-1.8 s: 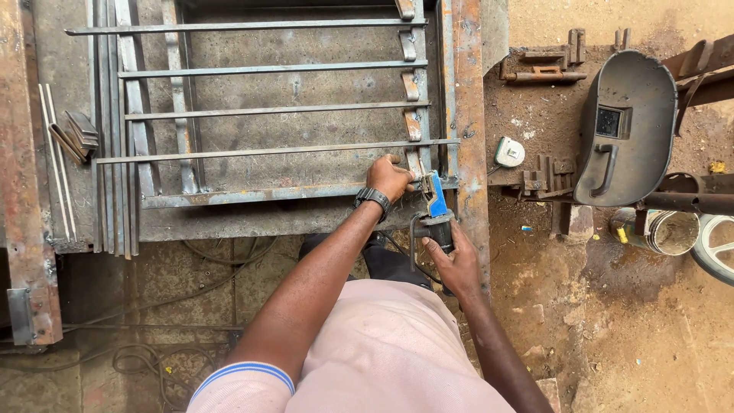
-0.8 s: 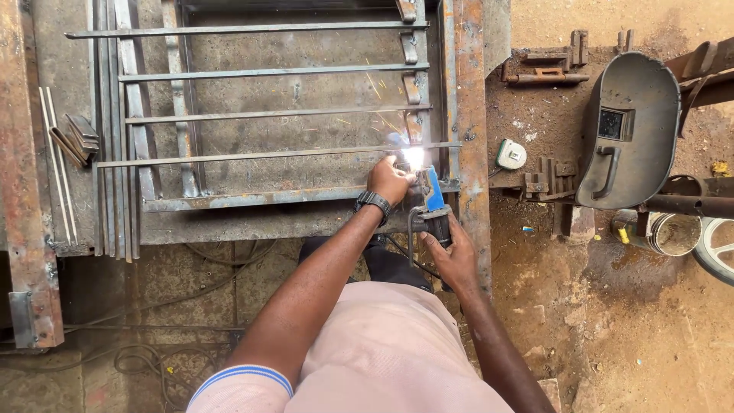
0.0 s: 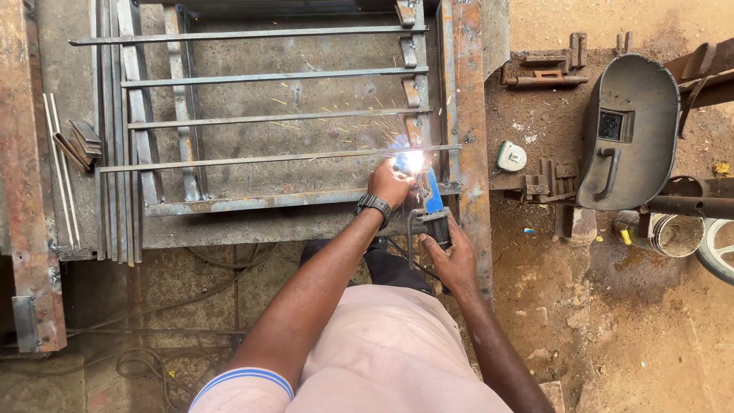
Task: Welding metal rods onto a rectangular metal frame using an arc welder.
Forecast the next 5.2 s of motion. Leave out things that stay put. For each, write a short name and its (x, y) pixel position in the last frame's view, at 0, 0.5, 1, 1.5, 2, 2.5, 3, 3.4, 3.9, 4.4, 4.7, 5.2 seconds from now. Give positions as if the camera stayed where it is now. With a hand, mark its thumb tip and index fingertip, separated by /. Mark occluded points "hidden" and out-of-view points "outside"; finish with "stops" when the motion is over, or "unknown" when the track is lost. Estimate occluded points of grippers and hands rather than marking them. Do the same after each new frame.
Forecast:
blue and black electrode holder: (434, 215) (464, 231) (455, 242) (400, 208) (209, 140) (202, 124) (218, 123) (227, 127) (229, 130) (216, 100) (208, 62) (183, 61)
short flat metal piece: hidden hidden hidden hidden hidden (38, 164) outside (67, 162) (23, 89) (96, 19) (85, 6) outside
left hand: (413, 179)/(401, 165) (409, 180)/(392, 160) (403, 182)/(392, 166) (246, 174)/(243, 164) (60, 149)/(63, 134) (60, 162)/(71, 161) (48, 161)/(52, 160) (117, 186)/(108, 180) (102, 130)/(96, 133) (158, 63)/(149, 64) (153, 59)/(139, 66) (157, 60)/(141, 66)
right hand: (424, 236)/(447, 214) (447, 251)/(457, 237) (438, 261)/(450, 246) (378, 239)/(390, 209) (192, 186)/(208, 159) (178, 163)/(200, 141) (201, 159)/(214, 138) (208, 162)/(221, 143) (204, 165)/(221, 148) (187, 134)/(208, 118) (182, 94)/(204, 79) (168, 81)/(193, 72)

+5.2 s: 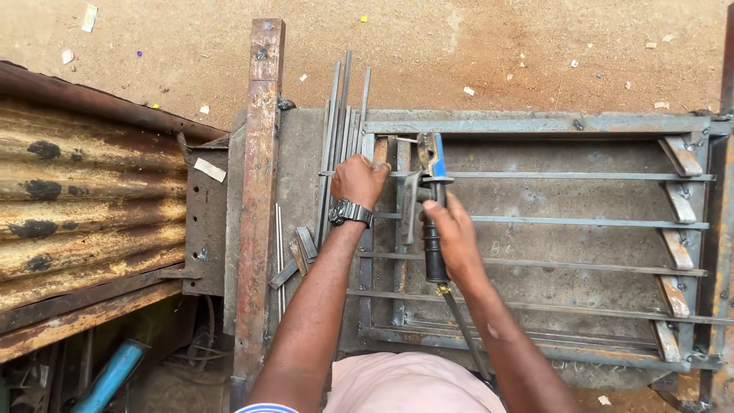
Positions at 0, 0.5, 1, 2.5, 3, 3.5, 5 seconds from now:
blue and black electrode holder: (432, 184) (415, 179) (415, 178) (449, 191) (435, 220) (434, 226) (452, 221)
short flat metal piece: (284, 274) (284, 274) (284, 274) (284, 274) (292, 263) (292, 266) (381, 189)
left hand: (388, 168)/(370, 173) (391, 168)/(371, 172) (391, 169)/(371, 170) (391, 168)/(371, 175) (293, 272)/(284, 261) (298, 276)/(300, 267) (393, 202)/(375, 208)
right hand: (423, 210)/(435, 190) (387, 221)/(413, 189) (386, 222)/(410, 189) (425, 224)/(439, 201) (416, 259)/(431, 231) (416, 268)/(431, 235) (427, 261)/(441, 238)

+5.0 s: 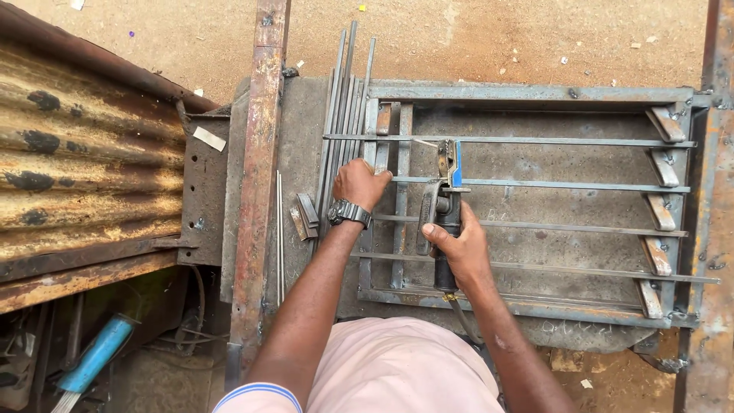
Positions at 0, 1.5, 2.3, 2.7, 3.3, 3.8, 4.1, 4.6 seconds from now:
blue and black electrode holder: (451, 190) (414, 176) (414, 176) (424, 187) (448, 193) (448, 219) (433, 233) (448, 238)
short flat metal piece: (381, 159) (383, 153) (383, 154) (384, 157) (383, 154) (383, 144) stops
short flat metal piece: (309, 209) (309, 209) (309, 209) (309, 209) (309, 209) (309, 209) (308, 207) (339, 223)
left hand: (390, 176)/(372, 181) (393, 173)/(373, 172) (392, 173)/(373, 175) (392, 173)/(373, 176) (393, 173)/(373, 179) (277, 207)/(281, 192) (296, 197)/(307, 194) (326, 237)/(322, 226)
right hand: (424, 227)/(438, 209) (387, 218)/(410, 187) (389, 218)/(409, 187) (396, 227)/(419, 196) (423, 234)/(441, 207) (426, 263)/(449, 230) (412, 279)/(432, 244) (421, 280)/(440, 247)

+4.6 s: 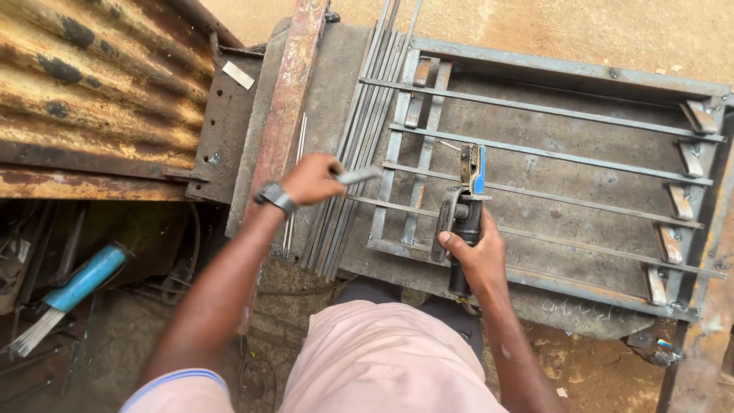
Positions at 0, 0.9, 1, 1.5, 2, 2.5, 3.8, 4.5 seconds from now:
blue and black electrode holder: (471, 198) (470, 196) (464, 190) (437, 170) (436, 168) (437, 168) (436, 167) (461, 190)
short flat metal piece: (359, 176) (403, 147) stops
left hand: (342, 189)/(340, 178) (410, 163)/(392, 158) stops
right hand: (439, 234)/(459, 210) (440, 232)/(465, 205) (432, 228)/(457, 200) (407, 208)/(432, 183) (406, 207)/(430, 176) (405, 207)/(429, 177) (408, 208)/(436, 174) (428, 228)/(456, 198)

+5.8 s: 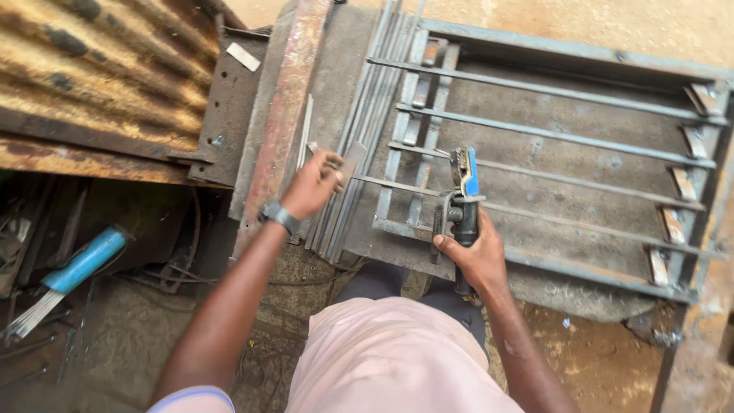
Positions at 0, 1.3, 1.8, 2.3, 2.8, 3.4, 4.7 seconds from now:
blue and black electrode holder: (466, 201) (474, 208) (444, 190) (440, 189) (440, 189) (449, 193) (479, 209)
short flat metal piece: (351, 164) (410, 170) (412, 166) (410, 164) (412, 164) (413, 164) (385, 173)
left hand: (339, 174)/(343, 164) (412, 186)/(396, 186) (414, 183)/(398, 181) (416, 184)/(399, 181) (415, 183)/(399, 182) (415, 187)/(396, 186) (305, 153)/(313, 148)
right hand: (437, 239)/(461, 207) (443, 247)/(470, 218) (419, 233)/(448, 191) (417, 233)/(445, 191) (419, 233)/(445, 190) (424, 240)/(446, 199) (447, 249)/(476, 215)

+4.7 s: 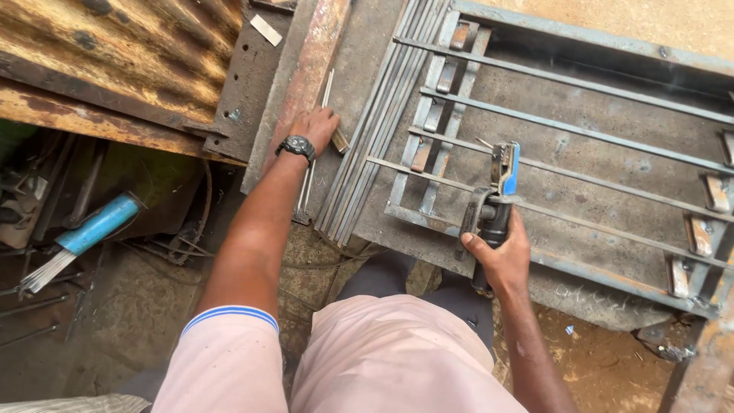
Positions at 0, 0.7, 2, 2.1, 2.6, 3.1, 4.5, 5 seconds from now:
blue and black electrode holder: (500, 200) (490, 240) (437, 206) (435, 204) (433, 202) (430, 202) (434, 204) (576, 227)
short flat metal piece: (337, 138) (398, 199) (398, 182) (399, 180) (398, 183) (398, 183) (399, 185) (420, 184)
left hand: (326, 129)/(334, 124) (390, 214)/(381, 209) (403, 190)/(389, 188) (404, 190)/(389, 188) (404, 193)/(390, 190) (406, 194)/(390, 192) (406, 198)/(390, 193) (419, 197)/(400, 197)
right hand: (463, 236)/(496, 206) (466, 282)/(499, 239) (416, 251)/(444, 205) (415, 250)/(444, 205) (415, 249)/(441, 202) (414, 251)/(443, 201) (419, 250)/(443, 200) (565, 272)/(566, 230)

